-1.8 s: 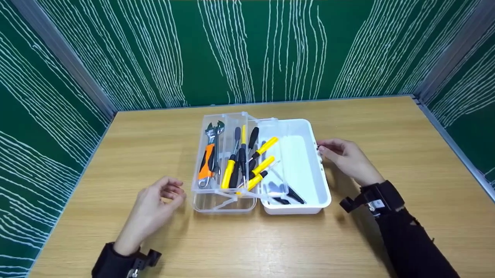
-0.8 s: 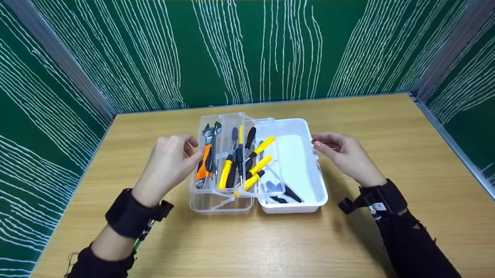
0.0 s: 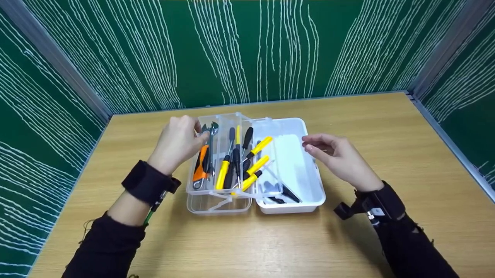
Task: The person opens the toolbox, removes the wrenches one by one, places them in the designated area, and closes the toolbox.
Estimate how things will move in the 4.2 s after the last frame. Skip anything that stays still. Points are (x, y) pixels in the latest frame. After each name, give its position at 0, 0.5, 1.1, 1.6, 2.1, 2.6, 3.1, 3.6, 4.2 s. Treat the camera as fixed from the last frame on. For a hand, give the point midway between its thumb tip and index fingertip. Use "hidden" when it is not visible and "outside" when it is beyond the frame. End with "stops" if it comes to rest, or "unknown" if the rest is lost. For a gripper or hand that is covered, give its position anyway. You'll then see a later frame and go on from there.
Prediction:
silver open-end wrench: (210, 155) (210, 155) (210, 155) (210, 155) (209, 155) (208, 153) (209, 149) (211, 144) (210, 142)
left hand: (215, 135) (217, 134) (223, 131) (225, 129) (224, 129) (220, 127) (218, 123) (222, 118) (218, 113)
right hand: (312, 144) (311, 145) (307, 148) (306, 149) stops

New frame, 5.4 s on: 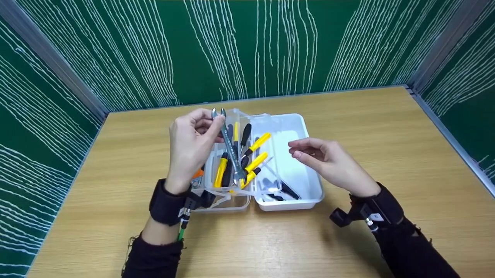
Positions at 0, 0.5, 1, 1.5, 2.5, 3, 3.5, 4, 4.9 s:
silver open-end wrench: (230, 147) (246, 152) (258, 159) (268, 162) (274, 163) (281, 154) (298, 145) (305, 144) (318, 146)
left hand: (233, 119) (248, 125) (263, 133) (271, 137) (278, 138) (271, 132) (261, 130) (253, 131) (240, 128)
right hand: (300, 151) (295, 156) (290, 163) (284, 170) (285, 175) (293, 166) (306, 156) (313, 152) (326, 153)

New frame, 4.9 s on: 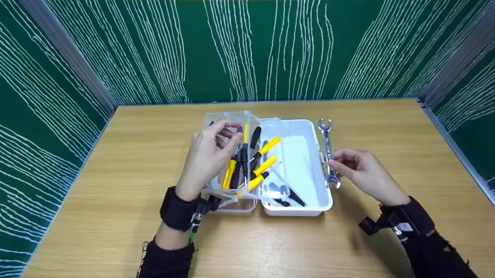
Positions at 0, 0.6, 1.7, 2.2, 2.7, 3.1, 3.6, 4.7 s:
silver open-end wrench: (329, 154) (335, 157) (342, 165) (341, 168) stops
left hand: (252, 131) (245, 128) (241, 127) (240, 127) (239, 127) (239, 126) (239, 127) (247, 134)
right hand: (336, 161) (343, 164) (351, 171) (352, 172) (353, 173) (353, 172) (351, 149) (332, 145)

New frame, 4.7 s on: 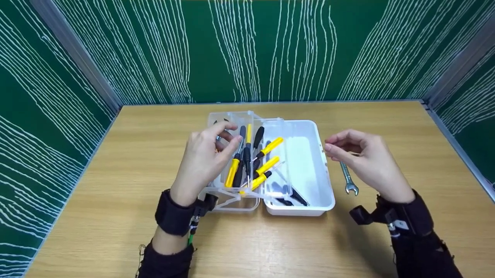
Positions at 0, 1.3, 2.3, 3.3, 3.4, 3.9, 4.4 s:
left hand: (250, 134) (232, 130) (231, 132) (231, 137) (231, 137) (231, 134) (227, 131)
right hand: (335, 145) (317, 158) stops

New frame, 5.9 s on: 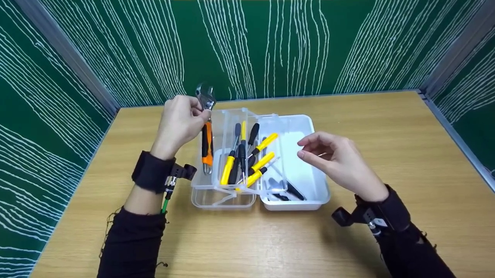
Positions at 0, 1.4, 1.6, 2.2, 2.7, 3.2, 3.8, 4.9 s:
adjustable wrench with orange and black handle: (207, 131) (220, 138) (224, 140) (239, 144) (253, 144) (254, 144) (265, 138) (309, 131)
left hand: (217, 114) (226, 120) (230, 122) (245, 124) (257, 124) (258, 124) (252, 126) (230, 124)
right hand: (308, 150) (281, 149) (277, 150) (267, 155) (265, 156) (266, 154) (278, 148) (320, 139)

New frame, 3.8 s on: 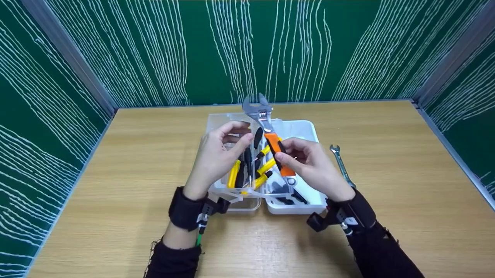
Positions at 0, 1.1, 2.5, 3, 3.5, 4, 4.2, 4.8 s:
adjustable wrench with orange and black handle: (273, 142) (315, 136) (353, 147) (360, 152) (361, 158) (362, 162) stops
left hand: (261, 130) (238, 127) (230, 128) stops
right hand: (285, 152) (325, 144) (362, 151) (368, 155) (371, 159) (373, 163) stops

